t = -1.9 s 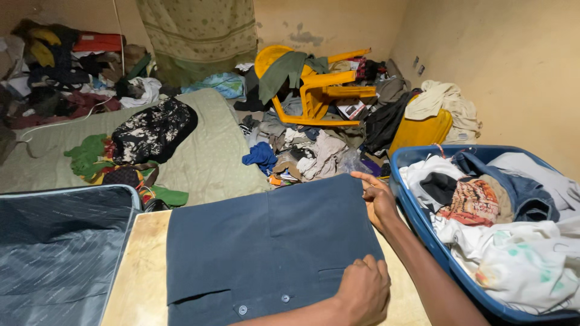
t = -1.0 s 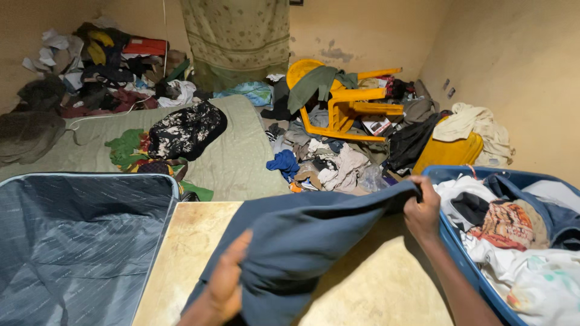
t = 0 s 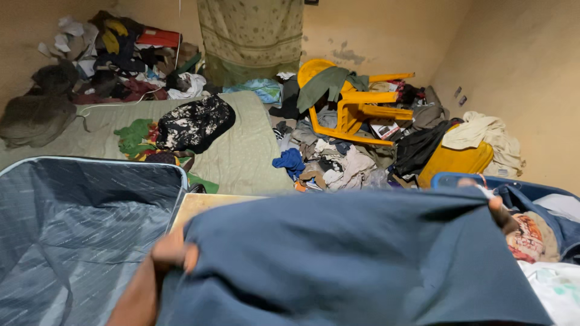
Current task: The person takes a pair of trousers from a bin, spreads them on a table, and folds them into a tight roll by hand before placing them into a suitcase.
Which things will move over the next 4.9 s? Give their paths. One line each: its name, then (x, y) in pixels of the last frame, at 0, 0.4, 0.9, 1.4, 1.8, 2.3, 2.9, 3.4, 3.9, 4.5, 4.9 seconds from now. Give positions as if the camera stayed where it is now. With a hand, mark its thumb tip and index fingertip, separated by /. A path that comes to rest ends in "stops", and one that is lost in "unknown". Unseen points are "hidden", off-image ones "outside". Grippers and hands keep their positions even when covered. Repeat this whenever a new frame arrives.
dark blue-grey trousers: (340, 263) (310, 263) (299, 255) (289, 262) (288, 263) (292, 264) (289, 263) (310, 262) stops
left hand: (207, 254)/(222, 215) (208, 202)/(205, 197) (197, 193)/(195, 187) (199, 202)/(197, 200) (199, 204)/(197, 198) (200, 213)/(191, 190) (368, 236)/(369, 216) (383, 213)/(375, 209) (390, 191)/(383, 187) (380, 181)/(374, 178) (373, 177)/(368, 174)
right hand: (468, 186)/(457, 186) (403, 203)/(407, 197) (405, 195)/(407, 189) (385, 210)/(398, 195) (383, 214)/(393, 200) (388, 211)/(398, 202) (396, 260)/(402, 249) (399, 225)/(402, 218) (397, 220)/(401, 217) (388, 230)/(400, 227) (396, 219)/(405, 211)

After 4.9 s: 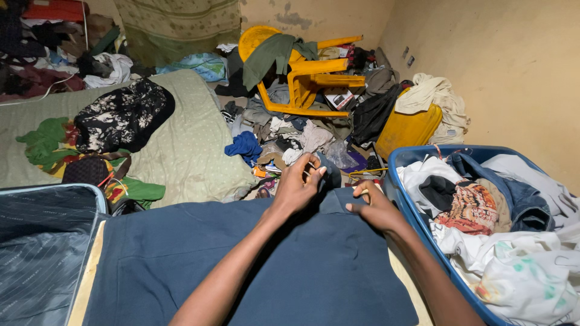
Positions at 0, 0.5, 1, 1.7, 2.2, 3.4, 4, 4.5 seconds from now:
dark blue-grey trousers: (263, 267) (262, 270) (269, 277) (266, 274) (266, 282) (250, 270) (252, 263) (248, 268)
left hand: (322, 170)/(316, 166) (340, 187)/(335, 179) (350, 226)/(354, 215) (359, 236)/(355, 220) (362, 236)/(356, 225) (154, 209)/(140, 206) (104, 210)/(110, 221) (104, 217)/(92, 215)
right hand: (350, 208)/(359, 198) (348, 209)/(370, 215) (366, 215)/(369, 205) (387, 254)/(400, 248) outside/(411, 309) (337, 193)/(347, 183) (355, 182)/(357, 172) (347, 183)/(349, 171)

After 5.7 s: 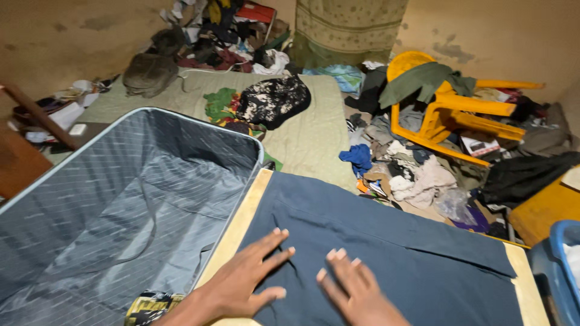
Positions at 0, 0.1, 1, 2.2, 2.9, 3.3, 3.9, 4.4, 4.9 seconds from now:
left hand: (279, 295)/(290, 254) (266, 316)/(284, 275) (237, 281)/(245, 277) (299, 253)/(313, 231) (281, 273)/(311, 234) (235, 253)/(272, 234) (246, 219)/(249, 222) (268, 203)/(267, 203) (267, 203)/(257, 195)
right hand: (333, 309)/(326, 272) (325, 315)/(311, 290) outside (452, 278)/(460, 265) outside/(426, 273) outside/(461, 294) outside/(522, 323) (507, 310)/(512, 296) (502, 309)/(509, 298)

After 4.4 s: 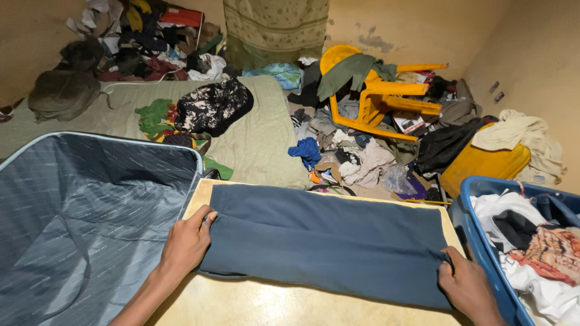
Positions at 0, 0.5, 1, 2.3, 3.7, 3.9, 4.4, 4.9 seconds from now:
left hand: (213, 215)/(212, 216) (211, 216)/(200, 210) (248, 247)/(244, 232) (234, 283)/(258, 246) (191, 204)/(191, 208) (190, 203)/(187, 201) (195, 208)/(186, 202) (263, 243)/(270, 224)
right hand: (442, 263)/(444, 250) (437, 264)/(441, 253) (423, 258)/(427, 244) (394, 311)/(385, 255) (428, 231)/(435, 229) (426, 231)/(434, 231) (424, 234)/(435, 228) (377, 235)/(383, 219)

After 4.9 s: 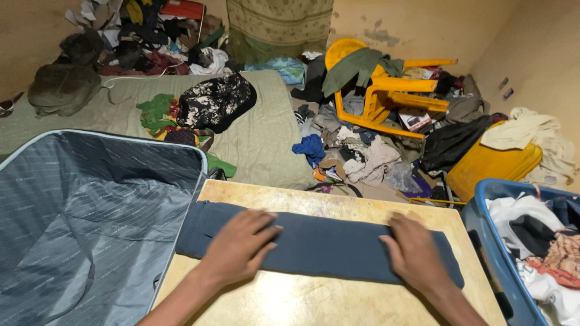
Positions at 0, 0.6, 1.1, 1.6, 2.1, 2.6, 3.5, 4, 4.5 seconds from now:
dark blue-grey trousers: (322, 246) (316, 249) (320, 250) (317, 270) (327, 236) (321, 234) (311, 242) (302, 243) (299, 245)
left hand: (269, 248)/(276, 228) (269, 230)/(262, 205) (256, 235)/(236, 214) (237, 270)/(223, 242) (226, 228)/(235, 212) (211, 232)/(225, 220) (311, 231)/(300, 223) (338, 258)/(345, 228) (296, 245)/(293, 209)
right hand: (385, 240)/(391, 223) (364, 250)/(367, 218) (412, 250)/(414, 231) (419, 262)/(419, 242) (444, 242)/(448, 235) (433, 260)/(424, 241) (402, 247)/(398, 237) (379, 272)/(380, 227) (380, 260)/(383, 224)

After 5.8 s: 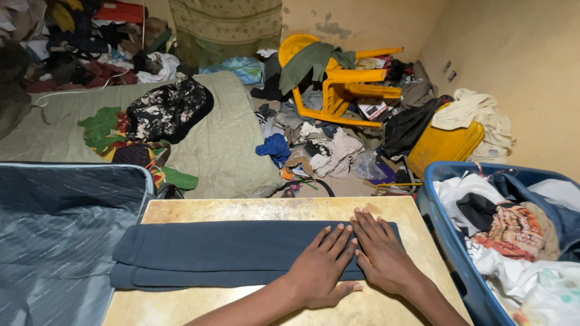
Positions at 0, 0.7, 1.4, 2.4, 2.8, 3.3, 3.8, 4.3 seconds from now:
dark blue-grey trousers: (258, 254) (261, 251) (278, 247) (290, 249) (281, 252) (285, 252) (281, 254) (281, 258)
left hand: (357, 286)/(351, 240) (332, 276)/(334, 240) (241, 267)/(237, 227) (234, 274)/(218, 229) (233, 276)/(217, 231) (238, 283)/(234, 243) (260, 311)/(255, 273) (173, 300)/(165, 284)
right hand: (358, 254)/(356, 220) (358, 254)/(359, 217) (372, 235)/(364, 201) (232, 264)/(227, 227) (276, 264)/(281, 222) (351, 239)/(361, 208) (255, 257)/(257, 227) (179, 288)/(182, 243)

